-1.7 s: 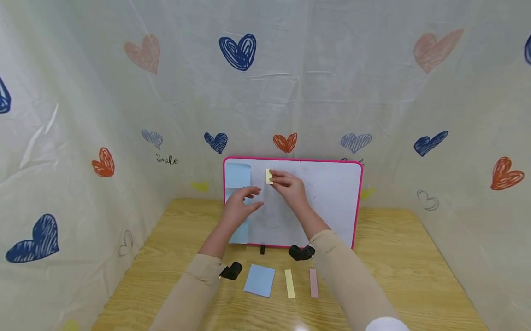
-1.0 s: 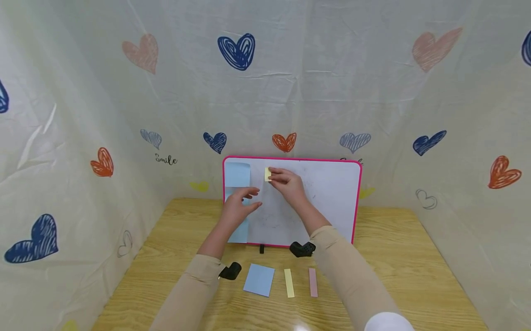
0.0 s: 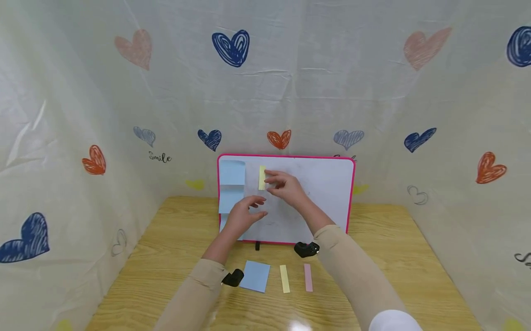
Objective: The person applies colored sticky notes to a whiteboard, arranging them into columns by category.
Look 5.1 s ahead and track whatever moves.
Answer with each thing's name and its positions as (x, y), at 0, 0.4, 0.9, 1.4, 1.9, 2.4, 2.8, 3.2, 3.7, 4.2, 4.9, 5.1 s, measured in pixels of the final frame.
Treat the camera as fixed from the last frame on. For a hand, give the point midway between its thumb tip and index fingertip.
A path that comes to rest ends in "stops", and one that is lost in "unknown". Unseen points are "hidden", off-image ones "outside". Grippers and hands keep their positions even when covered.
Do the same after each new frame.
left hand: (264, 208) (268, 217) (273, 235) (280, 257) (282, 272) stops
right hand: (263, 186) (271, 203) (280, 231) (282, 260) (284, 276) (283, 286) (281, 286) (281, 284) (282, 285) (284, 289) (284, 281) (284, 279)

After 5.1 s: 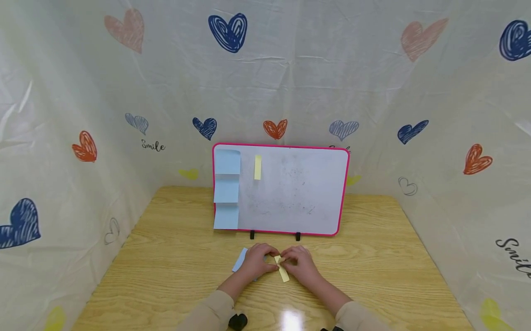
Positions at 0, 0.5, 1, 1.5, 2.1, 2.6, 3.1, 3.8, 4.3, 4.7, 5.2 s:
yellow sticky note strip: (281, 261) (282, 259) (284, 256) (285, 255) (286, 252) (285, 247) (276, 233) (265, 217) (262, 206) (261, 198) (257, 194)
left hand: (277, 263) (278, 264) (278, 264) (278, 264) (277, 264) (275, 257) (270, 238) (260, 214) (256, 204) (256, 199) (255, 196)
right hand: (278, 267) (278, 264) (280, 261) (281, 259) (282, 257) (282, 250) (275, 238) (263, 222) (259, 211) (259, 203) (254, 199)

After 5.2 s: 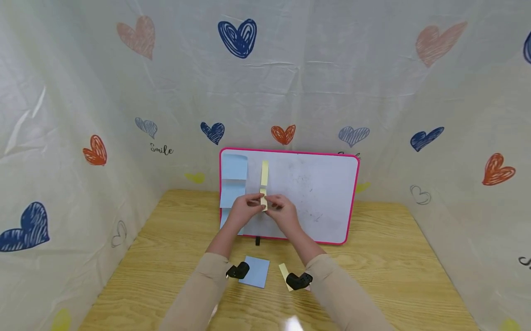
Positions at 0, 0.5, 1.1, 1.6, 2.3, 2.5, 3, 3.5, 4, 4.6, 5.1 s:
left hand: (262, 202) (261, 199) (260, 198) (260, 198) (263, 216) (266, 224) (278, 250) (281, 267) (280, 274) stops
right hand: (261, 205) (259, 204) (259, 203) (260, 202) (266, 220) (269, 229) (282, 254) (290, 274) (288, 280) (286, 282) (283, 281)

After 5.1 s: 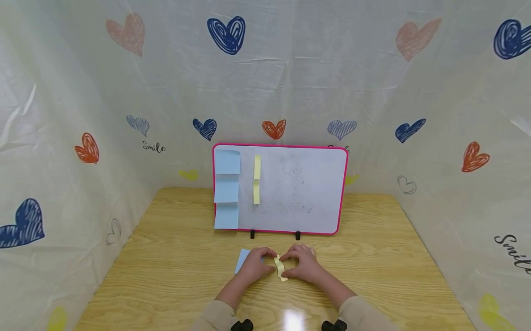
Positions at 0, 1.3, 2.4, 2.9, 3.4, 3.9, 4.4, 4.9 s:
yellow sticky note strip: (280, 267) (281, 261) (285, 260) (287, 258) (288, 256) (289, 251) (271, 235) (260, 226)
left hand: (274, 266) (277, 266) (278, 267) (279, 267) (279, 266) (277, 262) (263, 239) (257, 232)
right hand: (277, 271) (278, 269) (280, 265) (282, 262) (284, 260) (285, 254) (271, 241) (257, 234)

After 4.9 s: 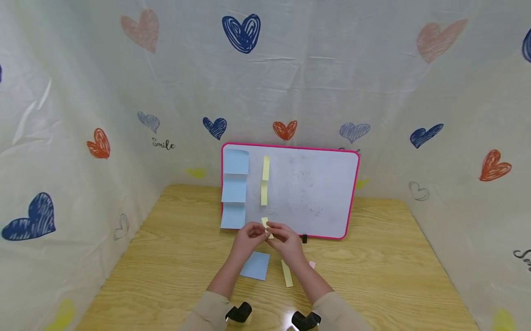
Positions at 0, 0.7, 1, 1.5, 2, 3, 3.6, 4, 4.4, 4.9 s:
yellow sticky note strip: (267, 227) (262, 219) stops
left hand: (264, 234) (259, 227) (259, 226) (259, 225) (259, 226) (274, 250) (298, 262) (309, 270) stops
right hand: (264, 236) (259, 229) (260, 227) (260, 227) (258, 228) (281, 252) (301, 266) (308, 273) stops

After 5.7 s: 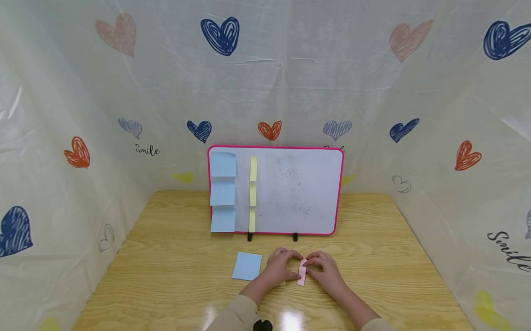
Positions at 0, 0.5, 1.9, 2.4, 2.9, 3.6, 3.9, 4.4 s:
pink sticky note strip: (304, 266) (305, 262) (309, 258) (309, 257) (311, 255) (304, 237) (296, 228) (291, 214)
left hand: (301, 271) (300, 270) (300, 272) (301, 272) (301, 273) (293, 246) (290, 233) (286, 219)
right hand: (302, 271) (304, 266) (308, 260) (308, 259) (310, 257) (304, 240) (297, 230) (290, 216)

